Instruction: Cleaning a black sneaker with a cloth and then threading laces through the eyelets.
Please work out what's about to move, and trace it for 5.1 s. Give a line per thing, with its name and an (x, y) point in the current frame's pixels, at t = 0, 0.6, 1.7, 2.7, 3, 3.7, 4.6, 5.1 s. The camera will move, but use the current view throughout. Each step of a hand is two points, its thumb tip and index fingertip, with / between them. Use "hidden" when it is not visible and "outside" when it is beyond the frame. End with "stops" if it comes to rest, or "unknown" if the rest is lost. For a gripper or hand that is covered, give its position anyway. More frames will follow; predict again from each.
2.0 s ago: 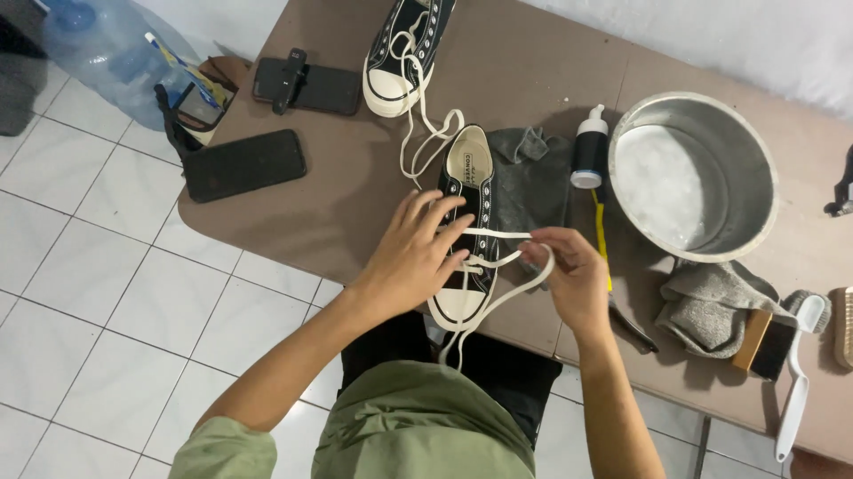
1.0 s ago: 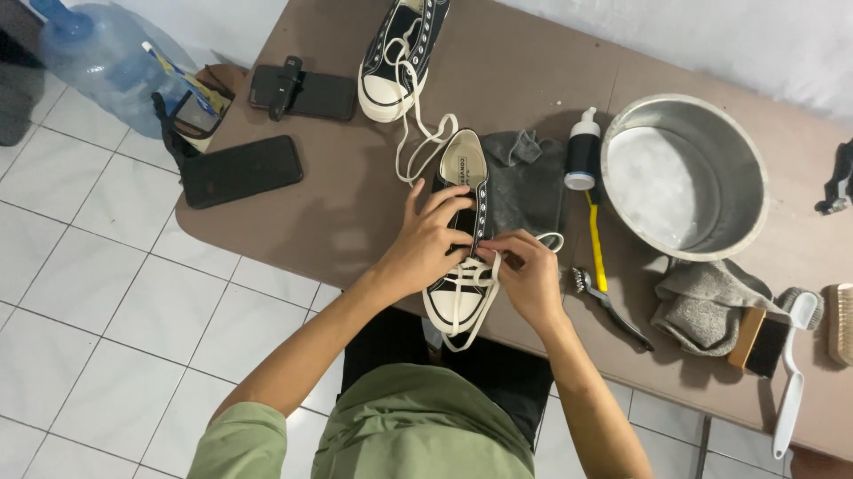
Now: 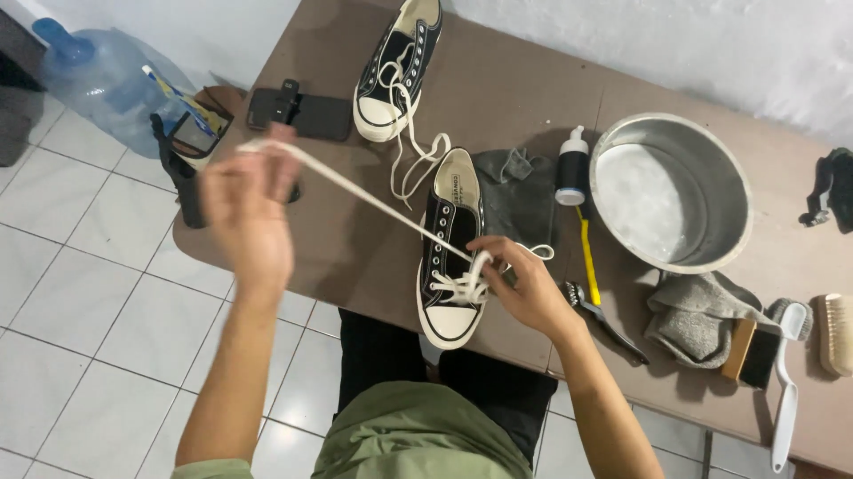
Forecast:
white shoelace: (456, 262) (457, 273) (450, 278) (442, 280) (443, 281) (443, 293) (443, 292) (463, 279)
left hand: (262, 172)/(259, 178) (410, 254)/(420, 249) (278, 178)/(290, 142) (394, 253)/(410, 244) (361, 216)/(373, 202) (171, 153)/(166, 131) (431, 267)/(432, 259) (431, 275)/(436, 269)
right hand: (481, 268)/(485, 268) (480, 283)/(479, 271) (624, 262)/(620, 255) (456, 293)/(451, 282) (478, 313)/(472, 309) (515, 363)/(515, 363) (449, 271)/(444, 263) (639, 236)/(629, 235)

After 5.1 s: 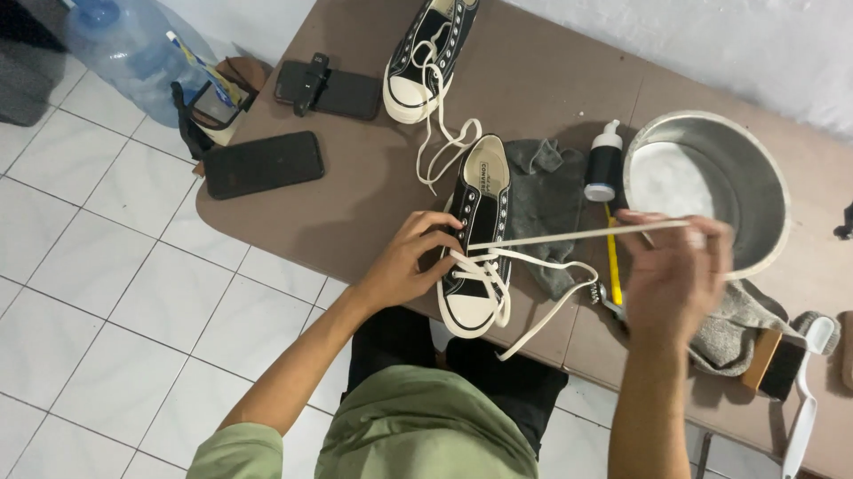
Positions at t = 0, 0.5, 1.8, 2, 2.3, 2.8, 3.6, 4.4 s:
white shoelace: (488, 266) hidden (483, 259) (482, 253) (479, 257) (474, 254) stops
left hand: (455, 260)/(461, 254) (460, 260)/(475, 244) (433, 198)/(428, 203) (245, 149)/(241, 147) (459, 252)/(456, 213) (449, 244)/(454, 234) (440, 213)/(441, 207) (365, 167)/(355, 160)

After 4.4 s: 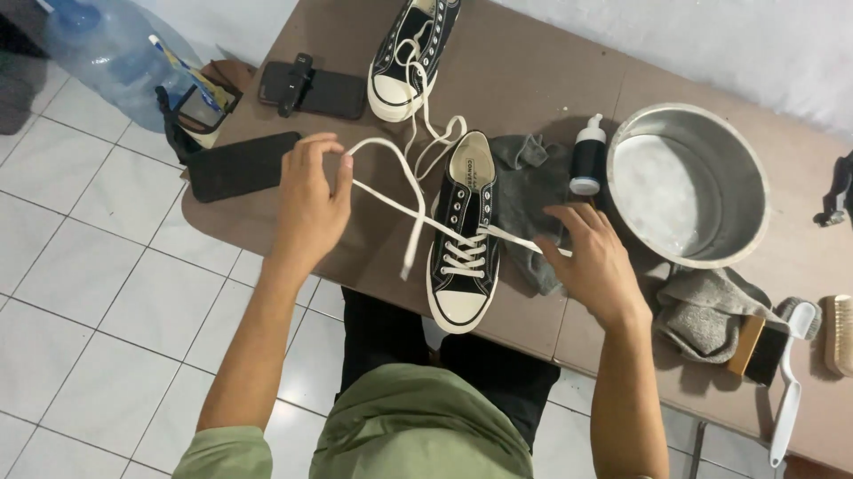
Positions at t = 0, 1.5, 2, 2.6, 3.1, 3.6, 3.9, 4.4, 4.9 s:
white shoelace: (462, 243) (454, 257) (464, 249) (465, 241) (489, 237) (496, 236) (500, 237) (486, 250) (480, 253)
left hand: (352, 159)/(342, 153) (441, 224)/(445, 214) (442, 239)/(448, 229) (433, 220)/(435, 214) (460, 234)/(473, 218) (496, 264)/(498, 254) (505, 338)/(507, 327) (472, 218)/(472, 211) (472, 223)/(470, 217)
right hand: (536, 249)/(540, 217) (469, 238)/(463, 231) (503, 210)/(499, 211) (483, 237)/(482, 227) (590, 216)/(589, 210) (517, 222)/(506, 207) (545, 197)/(539, 186) (497, 227)/(497, 220) (482, 220)/(479, 213)

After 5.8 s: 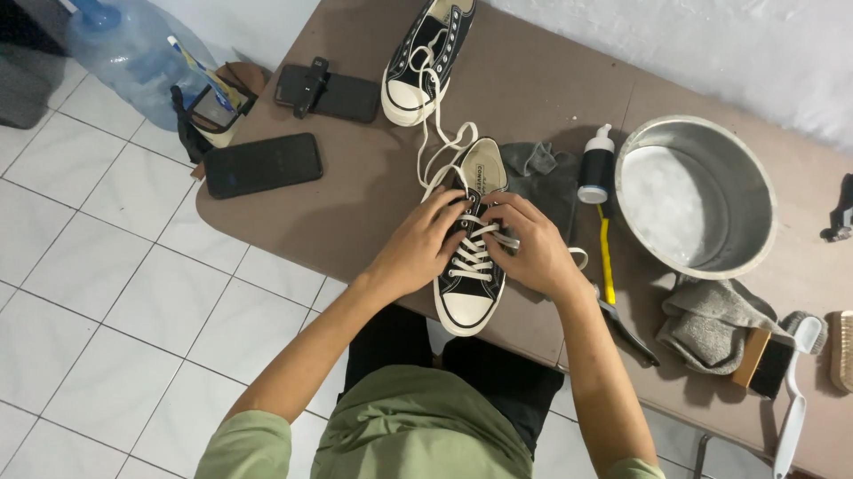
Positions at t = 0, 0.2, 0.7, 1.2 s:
left hand: (461, 232)/(466, 205) (450, 231)/(451, 218) (438, 221)/(439, 215) (441, 246)/(449, 233)
right hand: (486, 239)/(482, 222) (479, 239)/(479, 220) (477, 243)/(481, 230) (487, 248)/(486, 242)

